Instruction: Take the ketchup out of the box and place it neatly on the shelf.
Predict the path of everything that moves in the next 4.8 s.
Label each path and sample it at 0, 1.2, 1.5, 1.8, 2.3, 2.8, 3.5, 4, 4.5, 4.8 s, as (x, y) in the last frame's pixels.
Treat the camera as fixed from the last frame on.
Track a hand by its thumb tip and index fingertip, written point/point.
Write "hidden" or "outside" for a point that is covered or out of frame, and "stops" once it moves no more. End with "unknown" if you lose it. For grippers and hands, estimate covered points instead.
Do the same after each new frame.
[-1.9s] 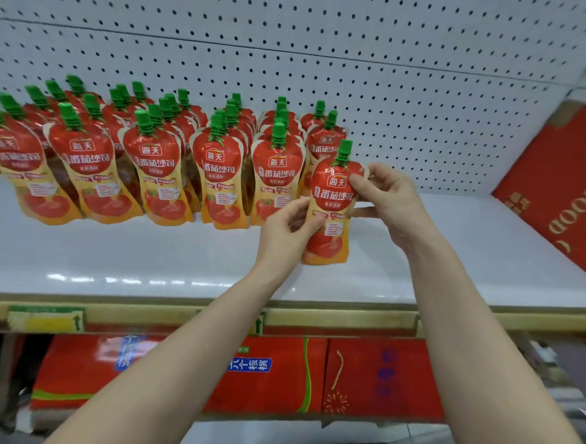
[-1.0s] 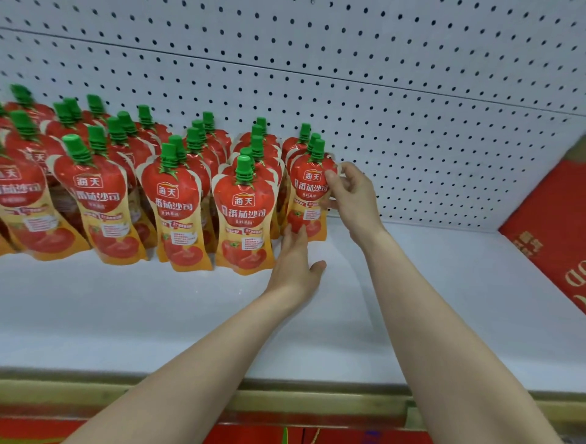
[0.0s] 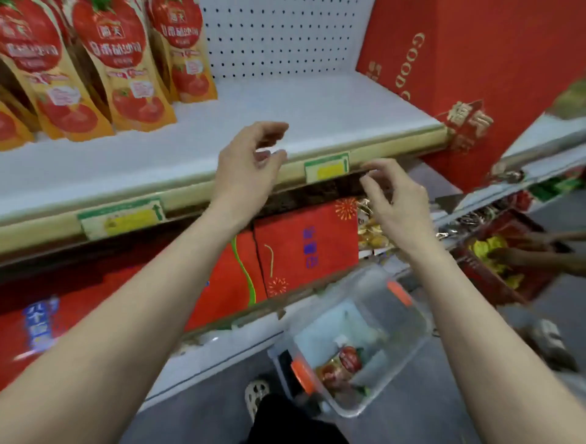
red ketchup pouch with green cap: (338, 367) (344, 353) (340, 324) (352, 307) (366, 304) (376, 312) (320, 259) (192, 46) (180, 43) (171, 36)
red ketchup pouch with green cap: (347, 395) (356, 362) (359, 358) (356, 362) (334, 342) (343, 331) (248, 273) (71, 85) (87, 69) (95, 68)
left hand: (279, 153)/(286, 128) (357, 366)/(354, 359) (362, 371)/(353, 357) (348, 378)/(338, 353) (329, 348)/(322, 344) (347, 330)/(341, 321) (247, 267)/(249, 253) (72, 77)/(69, 65) (84, 58)/(76, 46) (92, 59)/(85, 44)
right hand: (366, 177)/(364, 168) (351, 339)/(346, 338) (353, 315)/(356, 307) (365, 298)/(368, 300) (358, 307)/(361, 307) (369, 303)/(369, 302) (321, 225)/(316, 216) (212, 23)/(212, 15) (193, 33)/(193, 29) (184, 29)/(186, 28)

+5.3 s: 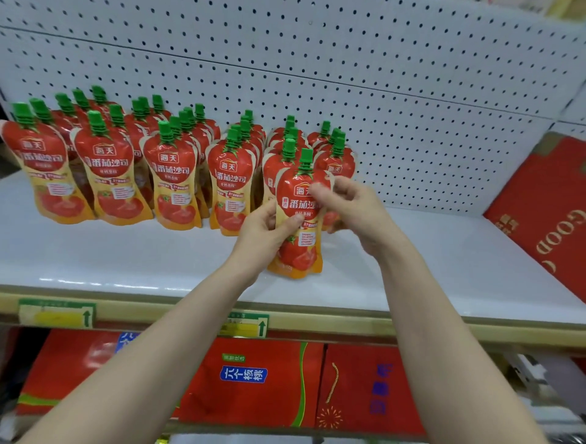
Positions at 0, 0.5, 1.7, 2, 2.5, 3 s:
red ketchup pouch with green cap: (299, 221) (335, 203) (318, 189) stops
left hand: (302, 215)/(301, 202) (284, 187)/(284, 144) (232, 169)/(220, 124) (229, 179)/(229, 134) (199, 169)/(194, 132) (179, 167)/(174, 126)
right hand: (313, 186)/(312, 193) (349, 181)/(349, 183) (290, 178)/(304, 149) (280, 186)/(292, 157) (274, 151)/(291, 125) (223, 182)/(239, 148)

